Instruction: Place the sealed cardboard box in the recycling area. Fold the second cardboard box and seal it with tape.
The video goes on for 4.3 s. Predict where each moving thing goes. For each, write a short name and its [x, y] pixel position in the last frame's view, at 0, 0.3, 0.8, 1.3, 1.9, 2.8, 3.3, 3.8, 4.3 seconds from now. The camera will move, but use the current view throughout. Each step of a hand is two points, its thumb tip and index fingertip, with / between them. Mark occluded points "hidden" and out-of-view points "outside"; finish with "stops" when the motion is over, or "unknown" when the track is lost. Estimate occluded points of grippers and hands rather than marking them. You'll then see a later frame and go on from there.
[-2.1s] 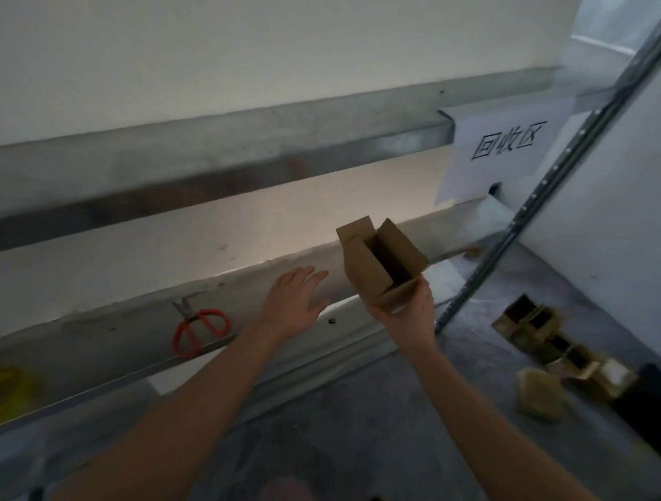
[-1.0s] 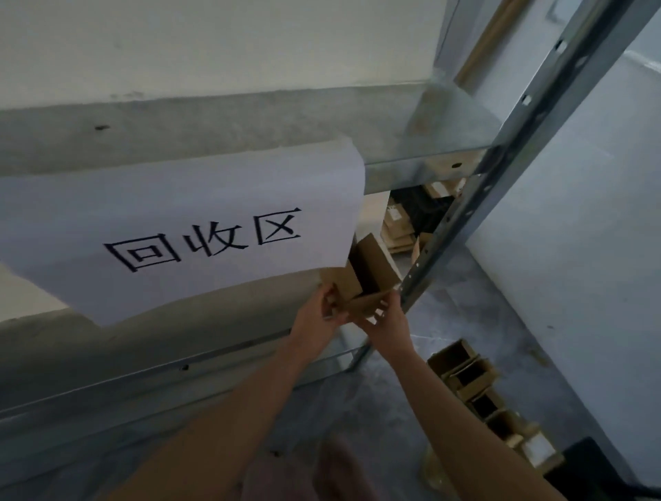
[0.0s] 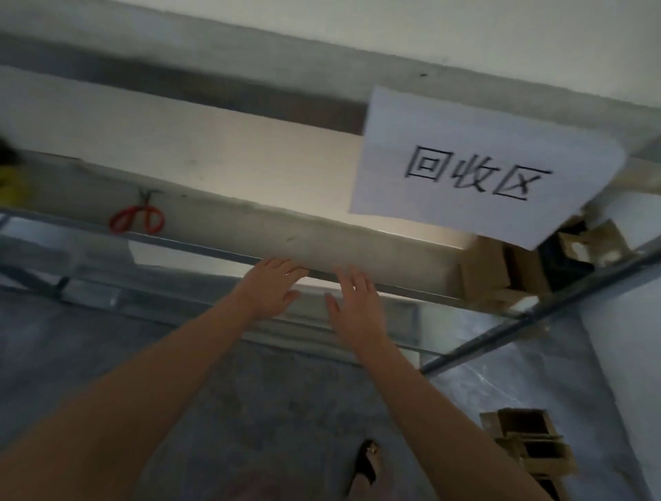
cardboard box with 7786 label: hidden outside outside outside outside outside [32, 178] [26, 172] [36, 181]
left hand: [296, 291]/[303, 269] [133, 261]/[138, 231] outside outside outside outside outside outside outside
right hand: [329, 293]/[340, 265] [162, 260]/[180, 234] outside outside outside [30, 180]/[72, 147] [67, 195]/[103, 174] [65, 194]/[111, 163] [64, 199]/[90, 184]

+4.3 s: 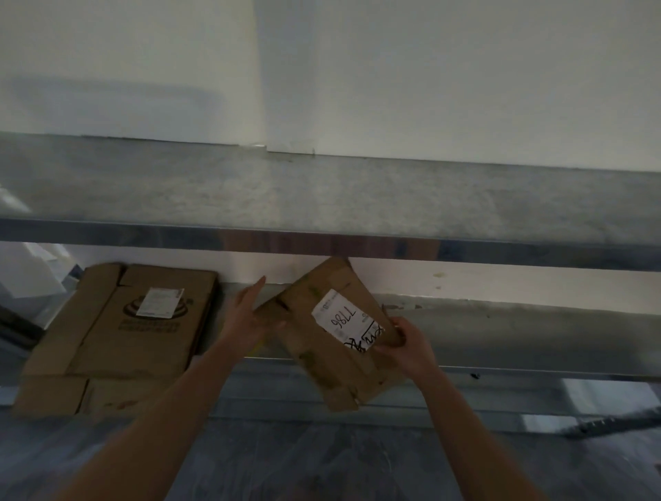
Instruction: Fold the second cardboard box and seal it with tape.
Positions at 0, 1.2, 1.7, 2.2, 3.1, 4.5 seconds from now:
cardboard box with 7786 label: [336, 333] [343, 311] [336, 313] [337, 315] [333, 316] [329, 336]
left hand: [284, 323]/[263, 278] [316, 346]/[296, 284] [308, 321]/[288, 275] [307, 307]/[297, 274] [312, 334]/[300, 262] [310, 344]/[305, 299]
right hand: [370, 348]/[380, 323] [360, 325]/[378, 296] [357, 320]/[382, 279] [360, 310]/[383, 271] [362, 312]/[372, 276] [346, 320]/[347, 295]

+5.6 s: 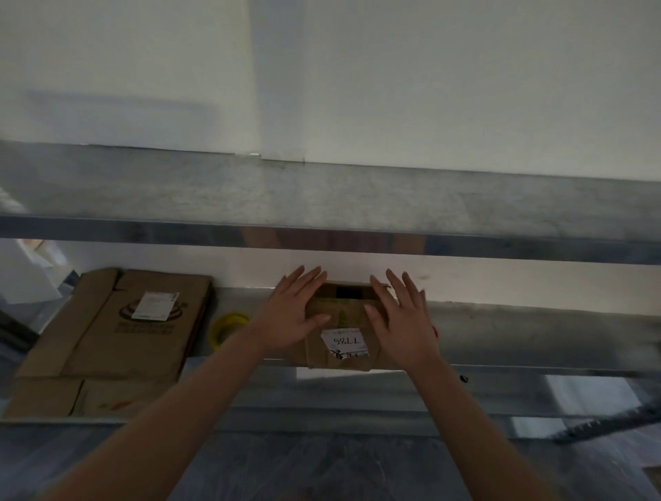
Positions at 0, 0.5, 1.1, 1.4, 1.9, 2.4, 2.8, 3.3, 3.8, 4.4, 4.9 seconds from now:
yellow tape roll: [230, 332] [230, 332] [230, 332] [230, 332] [231, 331] [210, 322] [261, 343] [301, 335] [300, 301] [314, 339] [317, 323]
left hand: [331, 313]/[324, 270] [235, 336]/[235, 302] [226, 355]/[236, 326] [231, 351]/[241, 327] [228, 346]/[235, 341] [220, 330]/[230, 313] [277, 341]/[277, 319] [320, 329]/[316, 306] [324, 304]/[312, 282] [335, 315]/[325, 316] [340, 313]/[324, 302]
right hand: [370, 303]/[373, 275] [255, 349]/[251, 314] [266, 352]/[274, 321] [257, 341]/[260, 335] [257, 349]/[260, 354] [249, 332]/[250, 334] [304, 333]/[309, 341] [368, 313]/[372, 320] [370, 296]/[379, 301] [376, 306]/[380, 313] [378, 298]/[384, 305]

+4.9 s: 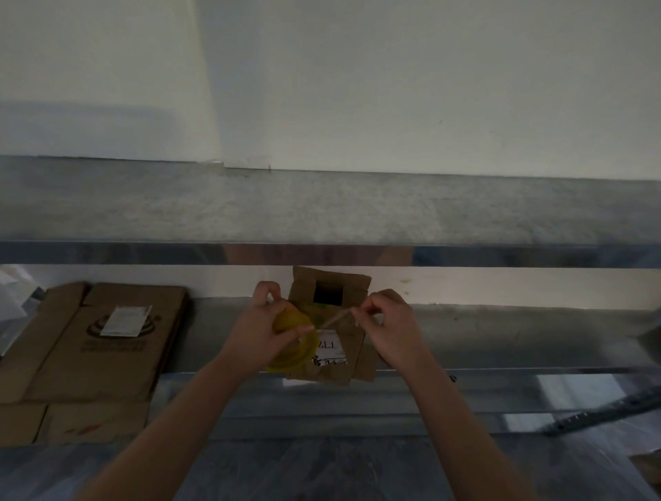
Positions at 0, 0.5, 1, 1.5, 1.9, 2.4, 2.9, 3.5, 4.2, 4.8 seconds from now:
cardboard box with 7786 label: [332, 324] [332, 324] [329, 333] [323, 333] [315, 335] [314, 334] [307, 334] stops
yellow tape roll: [288, 339] [288, 344] [291, 343] [292, 313] [293, 305] [298, 309] [297, 299] [297, 299] [298, 299] [288, 292]
left hand: [311, 328]/[297, 315] [309, 329]/[302, 321] [306, 320]/[298, 316] [313, 290]/[306, 291] [332, 293]/[318, 296] [336, 292]/[319, 294] [330, 300]/[312, 274] [330, 302]/[318, 280] [326, 302]/[319, 279] [307, 294]/[299, 274]
right hand: [353, 309]/[359, 316] [353, 311]/[360, 320] [354, 306]/[359, 317] [358, 299]/[364, 309] [358, 312]/[359, 318] [355, 312]/[351, 324] [352, 313]/[347, 323] [349, 314]/[354, 307] [327, 322]/[350, 290] [326, 318]/[344, 288]

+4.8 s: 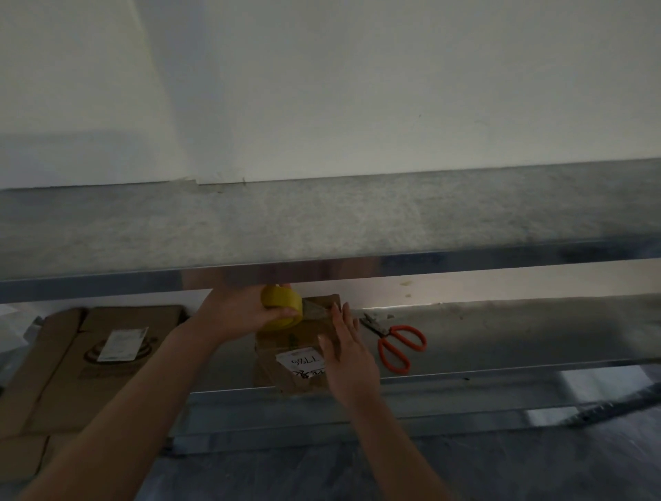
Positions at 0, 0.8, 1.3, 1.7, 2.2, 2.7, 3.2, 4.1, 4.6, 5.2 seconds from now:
yellow tape roll: [277, 308] [210, 322] [211, 337] [235, 358] [235, 355] [223, 364] [221, 366] [208, 354] [199, 359] [201, 353]
red-handled scissors: [393, 341] [393, 341] [393, 341] [393, 341] [393, 341] [393, 341] [393, 341] [400, 357] [253, 444] [242, 405]
left hand: [296, 309]/[288, 287] [234, 319]/[231, 293] [233, 334]/[234, 318] [254, 344]/[256, 333] [251, 346]/[252, 332] [239, 349]/[240, 341] [248, 355]/[244, 346] [235, 348]/[234, 330] [224, 332]/[226, 335] [229, 327]/[227, 331]
right hand: [319, 332]/[336, 299] [324, 331]/[335, 300] [326, 332]/[334, 301] [325, 333]/[334, 304] [328, 335]/[336, 306] [326, 334]/[335, 301] [373, 355]/[380, 323] [404, 372]/[412, 353] [243, 467]/[266, 431] [230, 394]/[240, 402]

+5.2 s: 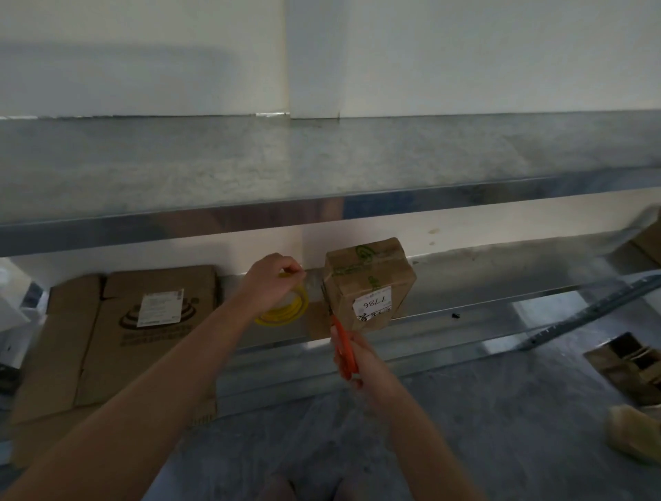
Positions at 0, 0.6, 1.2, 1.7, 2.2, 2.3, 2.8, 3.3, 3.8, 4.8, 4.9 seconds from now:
yellow tape roll: [280, 300] [279, 296] [277, 294] [279, 297] [281, 296] [281, 297] [273, 286] [273, 294] [271, 292] [285, 307] [282, 306]
red-handled scissors: [340, 339] [336, 324] [341, 325] [343, 334] [339, 316] [339, 316] [343, 320] [331, 323] [438, 341] [431, 284] [436, 274]
right hand: [327, 330]/[330, 338] [334, 329]/[331, 329] [341, 322]/[340, 332] [328, 326]/[334, 331] [336, 307]/[330, 322] [338, 308]/[330, 322] [331, 307]/[334, 333] [319, 311]/[322, 331] [431, 351]/[445, 326] [433, 285]/[436, 273] [431, 276]/[428, 256]

